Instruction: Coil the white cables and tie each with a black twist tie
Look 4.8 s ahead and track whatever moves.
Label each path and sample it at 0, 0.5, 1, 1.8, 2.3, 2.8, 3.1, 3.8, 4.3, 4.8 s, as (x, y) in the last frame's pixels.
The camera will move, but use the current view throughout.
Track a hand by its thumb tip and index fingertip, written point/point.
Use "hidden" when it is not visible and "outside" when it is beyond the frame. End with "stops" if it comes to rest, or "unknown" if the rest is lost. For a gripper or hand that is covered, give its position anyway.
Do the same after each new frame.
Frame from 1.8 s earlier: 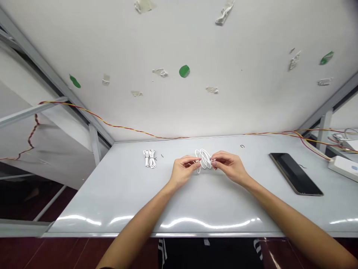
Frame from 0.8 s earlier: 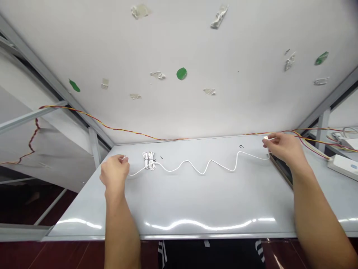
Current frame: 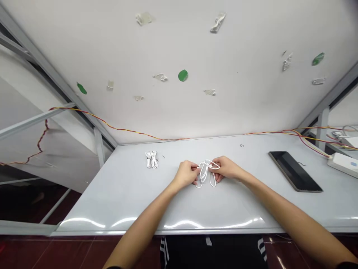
white cable: (207, 173) (206, 170) (205, 163) (211, 175) (210, 178) (209, 182) (211, 170) (205, 165) (196, 163) (196, 164)
black twist tie: (242, 145) (242, 145) (242, 145) (242, 145) (242, 145) (242, 145) (239, 145) (233, 146) (205, 160) (205, 162)
left hand: (203, 170)/(202, 174) (206, 156)/(213, 168) (211, 167)/(211, 159) (221, 192)/(213, 158) (214, 169)/(214, 181) (217, 177)/(214, 183) (214, 172)/(210, 180) (214, 170)/(211, 170) (210, 166)/(208, 167) (210, 166)/(206, 167)
right hand: (207, 171)/(211, 171) (209, 167)/(204, 166) (207, 162)/(208, 160) (206, 171)/(207, 175) (212, 166)/(219, 176) (207, 168)/(213, 177) (228, 147)/(228, 149) (232, 148)/(233, 148) (208, 164)/(209, 163) (207, 166)/(207, 165)

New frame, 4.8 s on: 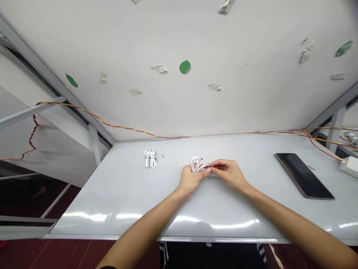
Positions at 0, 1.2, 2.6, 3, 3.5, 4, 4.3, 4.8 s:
white cable: (197, 166) (203, 168) hidden hidden (216, 177) (217, 168) (214, 167) (214, 170)
black twist tie: (208, 167) (212, 171) (213, 163) (217, 157) (220, 154) (216, 157) hidden hidden
left hand: (212, 170)/(208, 169) (214, 175)/(206, 180) (224, 180)/(221, 192) (219, 183)/(226, 182) (216, 178)/(218, 178) (212, 167)/(209, 170) (211, 166)/(207, 170) (211, 170)/(205, 173)
right hand: (209, 169)/(209, 168) (212, 173)/(210, 176) (217, 164)/(216, 164) (219, 158)/(220, 159) (221, 156)/(222, 157) (217, 159)/(217, 157) (212, 169)/(210, 167) (212, 170)/(210, 166)

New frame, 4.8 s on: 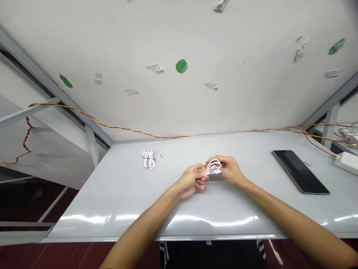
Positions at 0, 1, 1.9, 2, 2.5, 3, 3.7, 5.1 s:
white cable: (212, 168) (206, 162) (206, 161) (205, 161) (206, 163) (208, 166) (208, 172) (200, 175)
left hand: (209, 169)/(204, 172) (203, 162)/(201, 164) (205, 162)/(202, 165) (205, 162)/(201, 165) (206, 168)/(201, 170) (209, 169)/(206, 172) (206, 172)/(205, 176) (209, 175)/(211, 177)
right hand: (210, 169)/(208, 165) (206, 169)/(203, 166) (207, 170)/(204, 167) (206, 170)/(204, 167) (207, 168)/(210, 156) (209, 170)/(206, 159) (209, 176)/(202, 173) (210, 176)/(206, 178)

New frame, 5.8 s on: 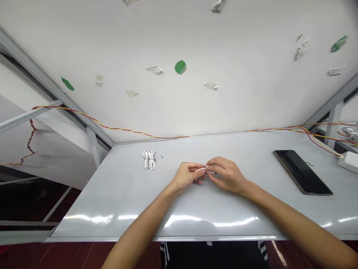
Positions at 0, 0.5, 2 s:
white cable: (201, 170) (185, 157) (158, 155)
left hand: (208, 171)/(208, 168) (186, 158)/(187, 155) (162, 156)/(158, 150)
right hand: (211, 172)/(206, 172) (208, 171)/(205, 155) (207, 172)/(203, 161)

